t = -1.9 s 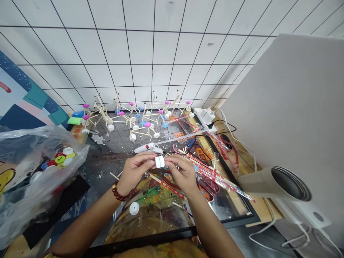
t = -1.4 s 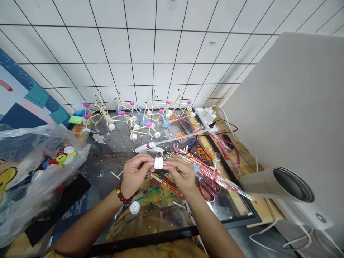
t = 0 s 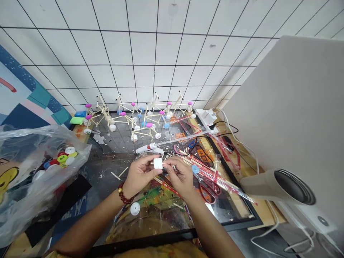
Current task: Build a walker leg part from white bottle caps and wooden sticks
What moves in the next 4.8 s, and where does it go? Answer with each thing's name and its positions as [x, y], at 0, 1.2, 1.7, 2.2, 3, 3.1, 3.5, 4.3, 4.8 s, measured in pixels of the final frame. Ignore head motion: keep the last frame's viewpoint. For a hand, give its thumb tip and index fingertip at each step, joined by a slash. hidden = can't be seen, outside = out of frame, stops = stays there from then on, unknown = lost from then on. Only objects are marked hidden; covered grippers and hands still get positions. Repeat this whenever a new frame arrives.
white bottle cap and stick assembly: [158, 163] [158, 164] [160, 165] [159, 165] [115, 138] [118, 137] [126, 137] [143, 147] [142, 148]
white hot glue gun: [148, 148] [148, 148] [148, 148] [148, 148] [147, 149] [149, 147] [165, 146] [173, 158] [172, 159]
left hand: [162, 171]/[160, 158] [159, 168]/[160, 160] [161, 171]/[160, 162] [159, 170]/[158, 160] [114, 138]/[118, 131] [117, 137]/[120, 133] [125, 142]/[127, 134] [145, 154]/[139, 141] [147, 156]/[136, 138]
right hand: [166, 165]/[163, 166] [162, 170]/[159, 159] [163, 170]/[159, 162] [161, 171]/[158, 162] [147, 156]/[149, 151] [149, 153]/[150, 151] [161, 152]/[161, 148] [169, 164]/[168, 156] [169, 166]/[167, 162]

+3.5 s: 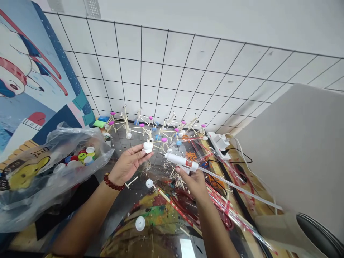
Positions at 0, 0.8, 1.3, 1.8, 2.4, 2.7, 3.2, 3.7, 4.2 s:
white bottle cap and stick assembly: [148, 147] [160, 158] [159, 160] [159, 160] [160, 161] [161, 162] [161, 164] [162, 161] [164, 160]
white hot glue gun: [182, 162] [187, 176] [186, 176] [186, 177] [186, 178] [184, 179] [183, 179] [188, 176] [191, 176]
left hand: [147, 151]/[149, 144] [161, 166]/[156, 152] [164, 168]/[155, 149] [164, 168]/[155, 150] [163, 169]/[155, 149] [157, 167]/[156, 149] [158, 168]/[158, 150] [164, 170]/[156, 152] [161, 163]/[157, 158]
right hand: [177, 167]/[177, 163] [182, 181]/[181, 173] [182, 183]/[180, 178] [183, 182]/[182, 179] [183, 184]/[182, 179] [181, 185]/[181, 180] [181, 185]/[180, 181] [184, 182]/[183, 179] [186, 181]/[184, 178]

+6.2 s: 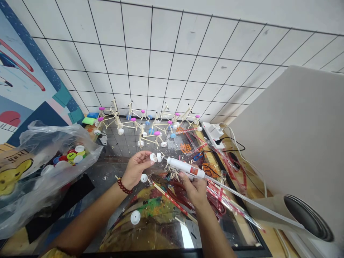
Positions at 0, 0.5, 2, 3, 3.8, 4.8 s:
white bottle cap and stick assembly: [156, 157] [159, 160] [151, 153] [152, 156] [154, 158] [145, 149]
white hot glue gun: [186, 168] [180, 169] [193, 165] [181, 168] [182, 168] [185, 144]
left hand: [154, 161]/[151, 154] [156, 165]/[153, 154] [148, 154]/[150, 150] [151, 158]/[155, 159] [155, 161]/[156, 160] [146, 153]/[148, 150]
right hand: [181, 172]/[181, 169] [177, 175]/[176, 171] [185, 170]/[184, 166] [178, 173]/[177, 171] [178, 174]/[176, 173] [183, 148]/[182, 146]

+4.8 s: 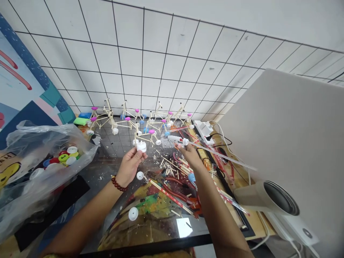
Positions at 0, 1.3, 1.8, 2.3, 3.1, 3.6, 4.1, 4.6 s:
white bottle cap and stick assembly: [141, 146] [159, 165] [161, 164] [160, 165] [160, 167] [160, 167] [160, 167] [158, 163]
left hand: [142, 151]/[144, 148] [159, 169]/[159, 161] [160, 170]/[158, 160] [159, 172]/[159, 161] [159, 172]/[160, 163] [160, 171]/[160, 163] [160, 171]/[160, 163] [158, 166]/[157, 159]
right hand: [177, 144]/[176, 143] [161, 169]/[162, 160] [165, 170]/[163, 164] [164, 171]/[162, 165] [163, 171]/[161, 164] [163, 172]/[161, 164] [162, 172]/[161, 164] [163, 171]/[163, 158]

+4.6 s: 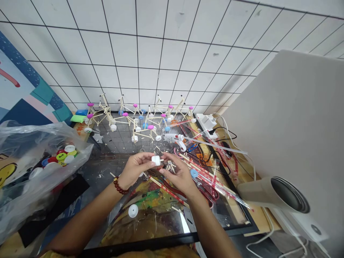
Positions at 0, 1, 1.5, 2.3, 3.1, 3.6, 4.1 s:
left hand: [156, 164]/[155, 156] [157, 167]/[156, 157] [158, 166]/[158, 159] [159, 166]/[159, 160] [158, 162]/[159, 161] [151, 155]/[154, 160] [154, 162]/[155, 161]

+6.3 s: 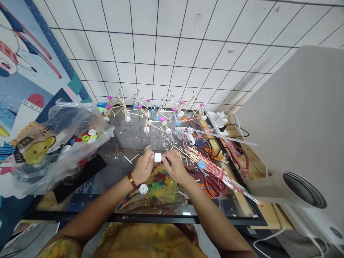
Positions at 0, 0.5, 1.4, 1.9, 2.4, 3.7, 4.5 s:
white bottle cap and stick assembly: [157, 158] [156, 154] [159, 153] [155, 156] [146, 147] [130, 139] [133, 143]
short wooden stick: [134, 158] hidden hidden hidden hidden [141, 166] [143, 171]
left hand: [156, 156]/[155, 161] [147, 151]/[146, 153] [146, 152]/[146, 147] [152, 156]/[151, 156] [145, 149]/[142, 149] [127, 141]/[126, 139] [135, 144]/[132, 140]
right hand: [162, 158]/[161, 163] [161, 157]/[160, 158] [164, 155]/[162, 156] [161, 157]/[158, 157] [162, 157]/[160, 155] [143, 169]/[143, 169] [171, 166]/[169, 167]

